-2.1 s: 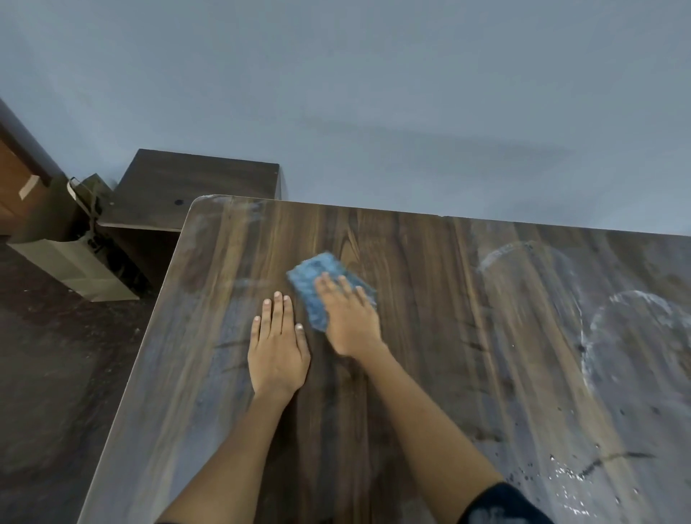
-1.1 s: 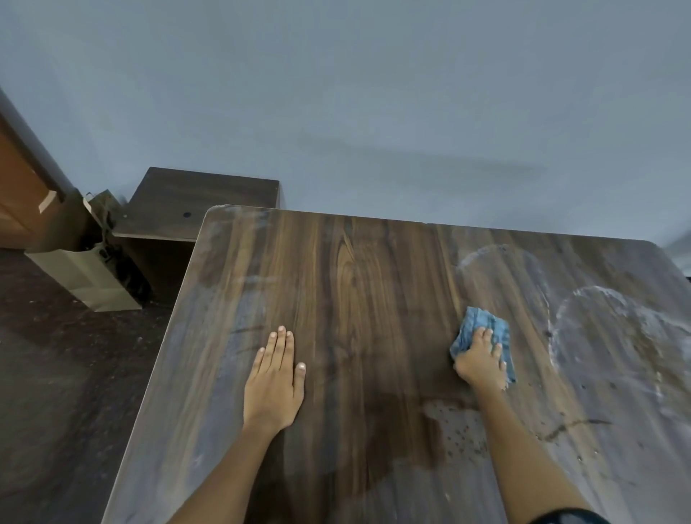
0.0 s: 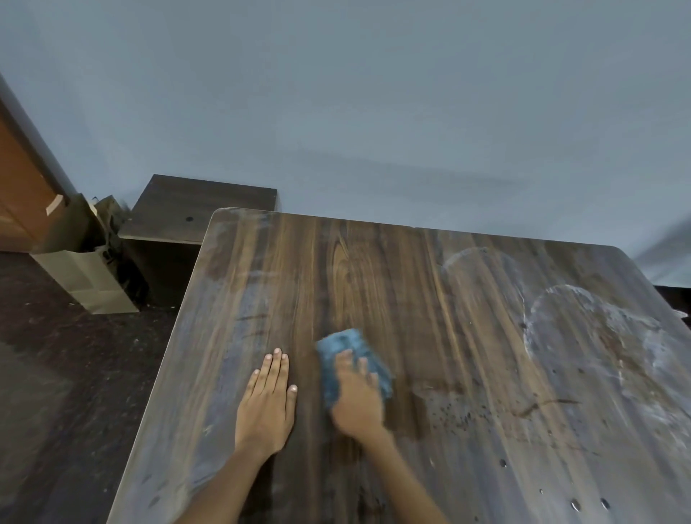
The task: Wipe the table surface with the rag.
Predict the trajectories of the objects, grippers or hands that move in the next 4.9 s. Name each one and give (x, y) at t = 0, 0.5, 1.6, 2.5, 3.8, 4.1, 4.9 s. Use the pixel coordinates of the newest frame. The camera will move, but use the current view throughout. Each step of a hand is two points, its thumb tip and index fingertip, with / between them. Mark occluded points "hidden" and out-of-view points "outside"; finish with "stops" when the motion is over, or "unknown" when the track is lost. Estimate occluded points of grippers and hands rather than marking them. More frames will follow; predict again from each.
blue rag: (350, 363) (458, 376) (362, 483) outside outside outside (479, 469)
left hand: (287, 380)/(274, 366) (286, 402)/(272, 374) outside/(262, 485) outside/(261, 513) outside outside outside/(326, 496)
right hand: (339, 389)/(348, 346) (444, 388)/(462, 366) (353, 523)/(353, 461) outside/(318, 519) outside outside (471, 491)/(478, 453)

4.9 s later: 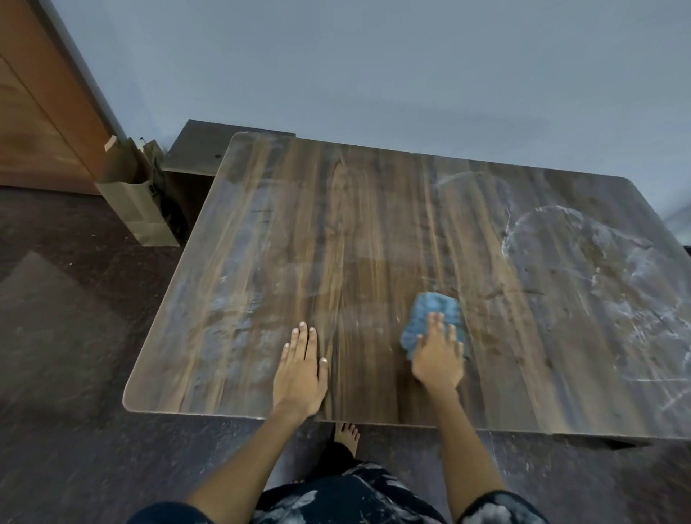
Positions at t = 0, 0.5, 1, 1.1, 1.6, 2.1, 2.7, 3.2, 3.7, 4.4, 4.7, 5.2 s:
blue rag: (434, 321) (343, 299) (469, 251) (443, 242) (452, 210) (375, 190) (408, 172) (437, 167) (341, 157) (412, 183) (384, 195) (413, 209)
left hand: (321, 351)/(307, 322) (317, 307)/(304, 284) (341, 266)/(330, 245) (345, 255)/(336, 235) (358, 211)/(348, 194) (361, 195)/(349, 184) (361, 197)/(349, 184) (361, 196)/(349, 183) (361, 197)/(348, 185) (361, 201)/(349, 190) (360, 216)/(347, 202) (364, 233)/(351, 218)
right hand: (424, 334)/(436, 311) (335, 339)/(326, 327) (452, 258)/(470, 242) (425, 250)/(444, 230) (443, 219)/(453, 203) (370, 194)/(364, 183) (401, 176)/(406, 161) (431, 169)/(439, 158) (337, 170)/(333, 148) (401, 195)/(413, 171) (385, 204)/(381, 185) (400, 222)/(411, 199)

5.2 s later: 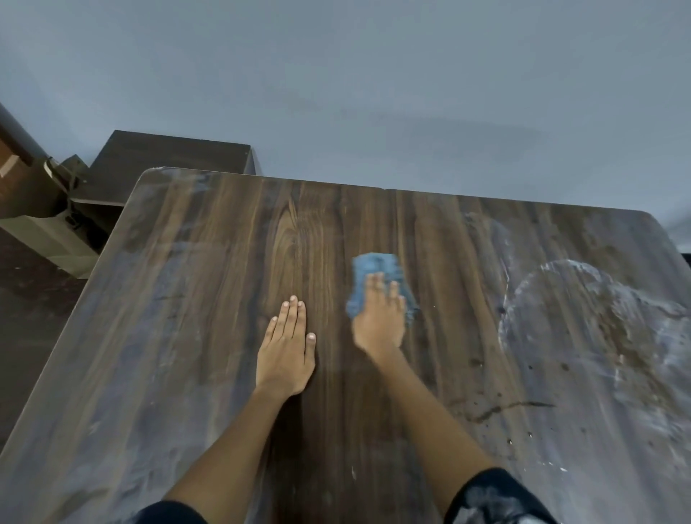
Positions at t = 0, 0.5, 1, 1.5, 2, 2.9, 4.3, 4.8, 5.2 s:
blue rag: (380, 285) (470, 309) (320, 357) (451, 362) (428, 385) (376, 421) (472, 480) (358, 496) (479, 475)
left hand: (309, 333)/(295, 302) (302, 366)/(288, 332) (293, 393)/(277, 354) (289, 412)/(276, 369) (278, 449)/(270, 394) (276, 463)/(267, 403) outside/(253, 513) outside outside
right hand: (362, 304)/(379, 270) (450, 321)/(473, 298) (317, 384)/(316, 341) (426, 374)/(452, 344) (424, 408)/(432, 367) (381, 449)/(381, 402) (446, 504)/(471, 460) outside/(350, 481) (454, 491)/(482, 452)

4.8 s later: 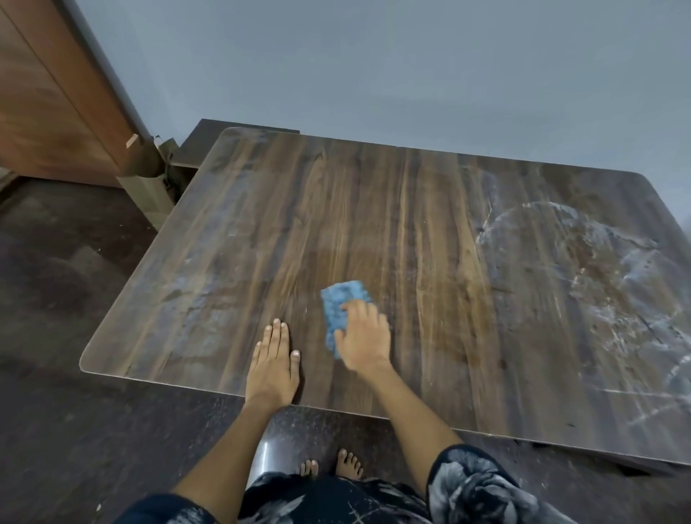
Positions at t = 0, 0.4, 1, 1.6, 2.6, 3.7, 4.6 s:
blue rag: (348, 313) (438, 318) (322, 359) (406, 360) (506, 347) (468, 231) (488, 172)
left hand: (293, 351)/(279, 322) (290, 355)/(278, 324) (276, 363)/(272, 337) (285, 360)/(284, 338) (354, 315)/(353, 300) (397, 239)/(390, 225) (407, 192)/(399, 179)
right hand: (338, 328)/(344, 307) (418, 326)/(443, 305) (311, 370)/(319, 344) (390, 358)/(415, 339) (488, 342)/(510, 333) (459, 230)/(463, 217) (479, 169)/(488, 159)

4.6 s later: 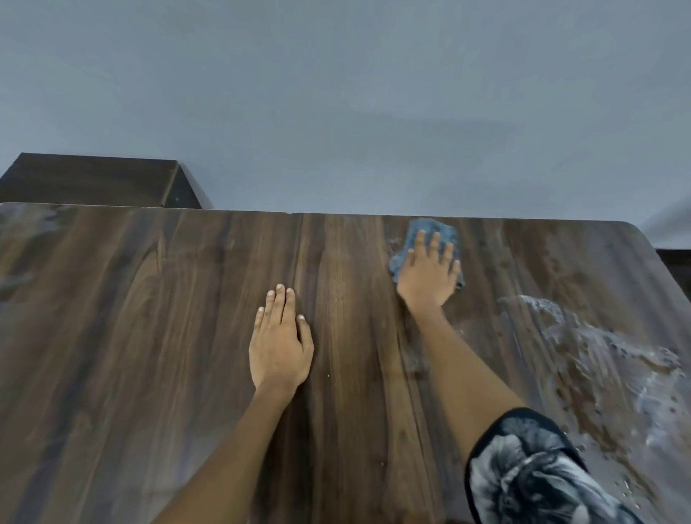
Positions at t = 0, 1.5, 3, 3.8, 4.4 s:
blue rag: (428, 252) (334, 258) (446, 337) (503, 393) (450, 440)
left hand: (299, 314)/(286, 287) (296, 316)/(279, 291) (294, 437)/(266, 388) outside/(251, 479) outside/(245, 485)
right hand: (414, 249)/(427, 229) (331, 266)/(328, 242) (428, 343)/(444, 314) (477, 392)/(491, 360) (445, 450)/(445, 402)

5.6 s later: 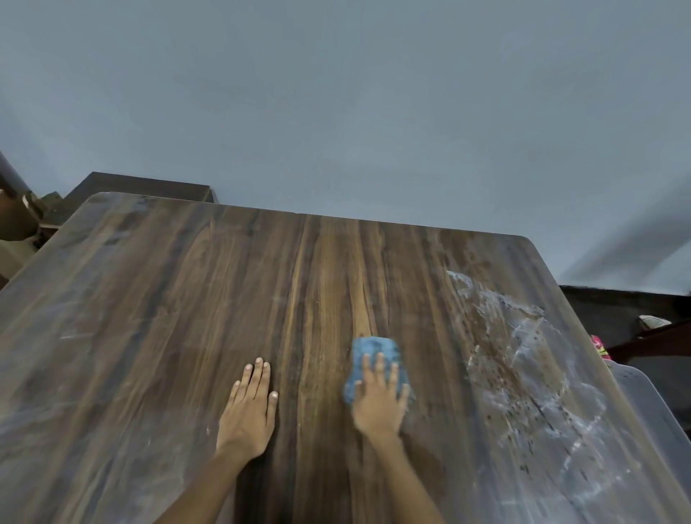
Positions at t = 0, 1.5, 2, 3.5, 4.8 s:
blue rag: (376, 370) (442, 395) (277, 464) (364, 500) (379, 504)
left hand: (273, 393)/(260, 361) (270, 439)/(254, 399) (246, 511)/(240, 453) outside/(222, 499) (337, 504)/(326, 464)
right hand: (362, 375)/(373, 347) (431, 402)/(443, 378) (263, 498)/(264, 448) (350, 522)/(366, 472) outside/(369, 469)

